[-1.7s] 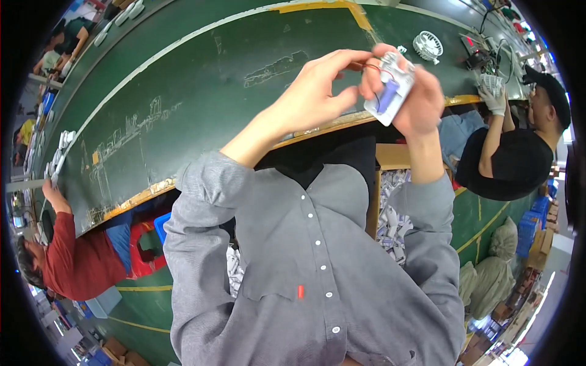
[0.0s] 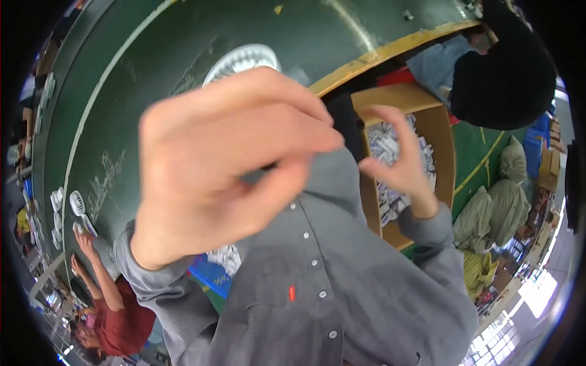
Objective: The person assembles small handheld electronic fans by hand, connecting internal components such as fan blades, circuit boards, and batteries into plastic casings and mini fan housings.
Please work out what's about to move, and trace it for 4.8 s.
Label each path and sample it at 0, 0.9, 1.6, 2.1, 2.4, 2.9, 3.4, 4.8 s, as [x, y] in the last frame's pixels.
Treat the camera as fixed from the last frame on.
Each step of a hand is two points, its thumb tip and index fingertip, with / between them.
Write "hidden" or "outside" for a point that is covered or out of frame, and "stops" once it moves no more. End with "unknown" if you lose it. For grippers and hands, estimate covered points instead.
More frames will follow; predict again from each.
white fan head with circuit board: [243, 66] [345, 47] outside stops
white fan head with circuit board: hidden [106, 169] [82, 149] [170, 109] [239, 130] [277, 167] [241, 171] [280, 183]
white handle casing with purple battery: hidden hidden [240, 102] [325, 106] [327, 93] [353, 95] [388, 86] [387, 211]
left hand: [281, 144]/[313, 130] [110, 168]/[90, 176] [96, 126]/[156, 62] [292, 112]/[270, 46] [279, 109]/[272, 83] [293, 128]/[291, 113] [261, 147]/[260, 113] [323, 217]/[335, 215]
right hand: [363, 157]/[374, 108] [364, 29]/[364, 23] [233, 117]/[226, 58] [306, 95]/[280, 91] [306, 91]/[299, 97] [329, 125]/[332, 89] [411, 87]/[318, 35] [364, 229]/[344, 237]

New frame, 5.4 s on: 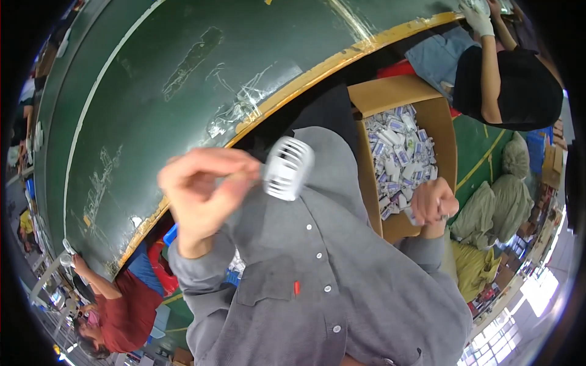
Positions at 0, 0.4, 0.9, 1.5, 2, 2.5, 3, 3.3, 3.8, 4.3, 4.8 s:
white fan head with circuit board: [288, 168] [228, 172] [277, 151] outside outside stops
white fan head with circuit board: hidden hidden hidden hidden [94, 167] [94, 167] [94, 167] [97, 164] [101, 159] [97, 104] [74, 143]
white handle casing with purple battery: hidden hidden hidden hidden [80, 204] [80, 204] [80, 204] [80, 204] [84, 212] [79, 163] [74, 192]
left hand: [251, 179]/[250, 168] [268, 155]/[267, 144] [285, 112]/[274, 58] [156, 134]/[138, 123] [127, 121]/[111, 120] [106, 90]/[110, 96] [111, 81]/[111, 91] [82, 128]/[64, 144] [114, 155]/[90, 155] [112, 94]/[90, 103] [81, 131]/[70, 151]
right hand: [446, 200]/[430, 212] [380, 146]/[385, 132] [303, 133]/[300, 96] outside [263, 5]/outside [269, 5]/outside [273, 4]/outside [277, 6]/outside [272, 5]/outside [275, 6]/outside [276, 8]/outside

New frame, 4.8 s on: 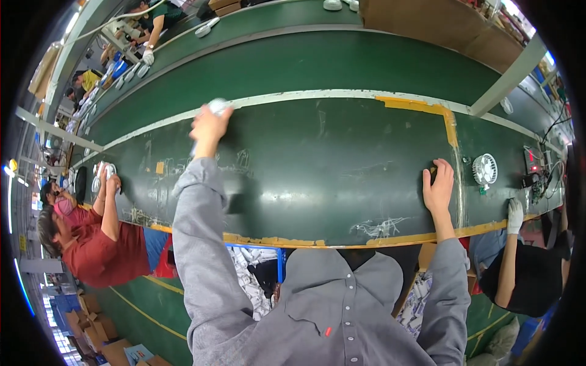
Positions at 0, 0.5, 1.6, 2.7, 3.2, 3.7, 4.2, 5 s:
white fan head with circuit board: [218, 110] [350, 138] hidden [390, 294] [419, 276] [439, 251] [479, 237] [494, 196]
white handle casing with purple battery: [194, 148] [450, 236] [434, 313] [428, 329] hidden hidden hidden hidden
white fan head with circuit board: hidden hidden [222, 164] [222, 164] [222, 164] [222, 164] [251, 156] [431, 240]
white handle casing with purple battery: hidden hidden [199, 181] [199, 181] [199, 181] [199, 181] [278, 221] [384, 264]
left hand: [232, 110]/[204, 108] [321, 142]/[358, 115] [406, 290]/[430, 278] [385, 269]/[394, 264] [431, 269]/[452, 259] [307, 166]/[295, 135] [251, 160]/[233, 139] [374, 207]/[399, 177]
right hand: [428, 172]/[437, 161] [415, 220]/[414, 209] [474, 279]/[425, 304] [446, 327]/[438, 333] [430, 274]/[414, 261] [462, 261]/[460, 241] [499, 250]/[501, 235] [427, 269]/[413, 265]

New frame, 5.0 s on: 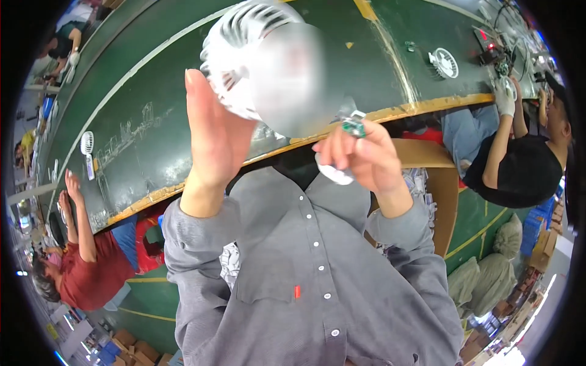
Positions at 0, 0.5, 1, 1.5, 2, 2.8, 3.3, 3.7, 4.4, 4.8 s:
white fan head with circuit board: [255, 59] [322, 117] [356, 152] [358, 230] [337, 168] [366, 139] [441, 110] [441, 53] [443, 60] [443, 60]
white handle casing with purple battery: [334, 170] [374, 182] [388, 151] [387, 245] hidden hidden hidden hidden hidden hidden
white fan head with circuit board: [87, 143] [87, 143] [87, 143] [87, 143] [87, 143] [87, 143] [87, 143] [93, 146] [76, 149] [87, 119]
white fan head with circuit board: hidden hidden hidden hidden hidden hidden hidden [79, 164] [88, 152] [101, 123]
white handle casing with purple battery: hidden hidden hidden hidden hidden hidden hidden hidden [90, 179] [93, 152]
left hand: [184, 74]/[258, 43] [362, 165]/[381, 146] [338, 171]/[348, 165] [372, 233]/[380, 227] [303, 167]/[303, 156] [346, 225]/[358, 221] [136, 103]/[116, 99] [117, 133]/[103, 138] [109, 146]/[88, 159] [119, 120]/[100, 124]
right hand: [360, 147]/[338, 148] [374, 149]/[360, 151] [359, 174]/[363, 177] [388, 238]/[382, 242] [421, 256]/[417, 257] [412, 147]/[391, 118] [468, 136]/[461, 115] [446, 59]/[449, 59] [397, 125]/[400, 109] [350, 159]/[350, 144]

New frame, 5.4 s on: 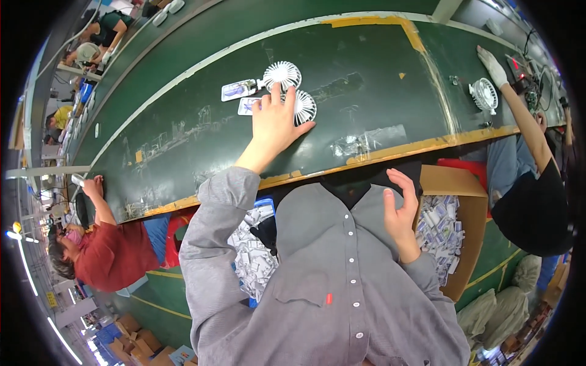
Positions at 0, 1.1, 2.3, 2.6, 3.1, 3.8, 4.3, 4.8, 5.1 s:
white fan head with circuit board: [299, 107] hidden [407, 130] [457, 206] [462, 154] [470, 100] [471, 92] stops
white handle casing with purple battery: [249, 106] [451, 182] hidden hidden hidden hidden hidden hidden hidden
white fan head with circuit board: [282, 77] [294, 77] [294, 77] [294, 77] [294, 77] [332, 75] [416, 83] [410, 128] [406, 147]
white handle casing with purple battery: [239, 90] [258, 91] [258, 91] [258, 91] [258, 91] [357, 130] [415, 161] [411, 185] [424, 186]
left hand: [310, 123]/[291, 87] [400, 167]/[409, 129] [417, 168]/[427, 158] [471, 140]/[474, 126] [332, 77]/[312, 40] [337, 92]/[311, 60] [385, 78]/[386, 40] [398, 157]/[415, 131] [403, 173]/[424, 165]
right hand: [388, 190]/[391, 177] [479, 194]/[436, 171] [438, 235]/[446, 227] [471, 196]/[451, 155] [483, 160]/[468, 134] [473, 100]/[473, 91] [439, 128]/[404, 121] [412, 163]/[408, 162] [416, 178]/[417, 176]

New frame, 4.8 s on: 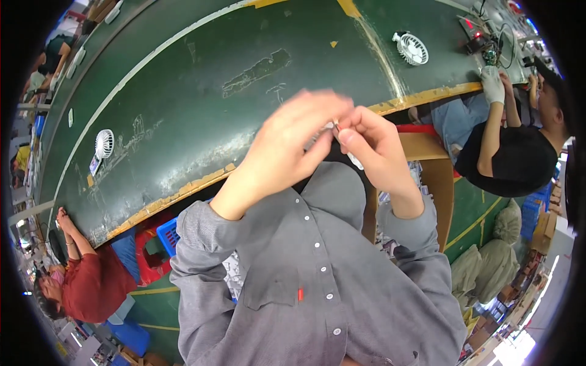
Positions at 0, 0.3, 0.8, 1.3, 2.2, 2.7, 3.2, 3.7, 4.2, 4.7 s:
white fan head with circuit board: [301, 93] [308, 119] [316, 148] [393, 95] [466, 118] [414, 50] stops
white handle casing with purple battery: [353, 157] [369, 157] hidden hidden hidden hidden hidden hidden hidden hidden
white fan head with circuit board: [104, 144] [104, 144] [104, 144] [104, 144] [119, 121] [184, 53] [293, 65] [393, 135] [348, 154] [310, 170]
white handle casing with purple battery: [94, 165] [94, 165] [94, 165] [94, 165] hidden hidden [333, 111] [326, 137] [335, 194] [382, 197]
left hand: [325, 129]/[339, 97] [334, 147]/[354, 133] [302, 140]/[310, 129] [445, 115]/[453, 90] [117, 131]/[98, 128] [202, 76]/[170, 53] [303, 99]/[264, 43] [296, 144]/[279, 98] [323, 168]/[336, 152] [309, 146]/[312, 136]
right hand: [343, 134]/[339, 133] [350, 150]/[350, 147] [414, 196]/[412, 194] [374, 120]/[387, 101] [455, 92]/[434, 75] [427, 38]/[428, 33] [323, 113]/[320, 72] [343, 150]/[324, 125] [344, 170]/[338, 152] [404, 174]/[400, 149]

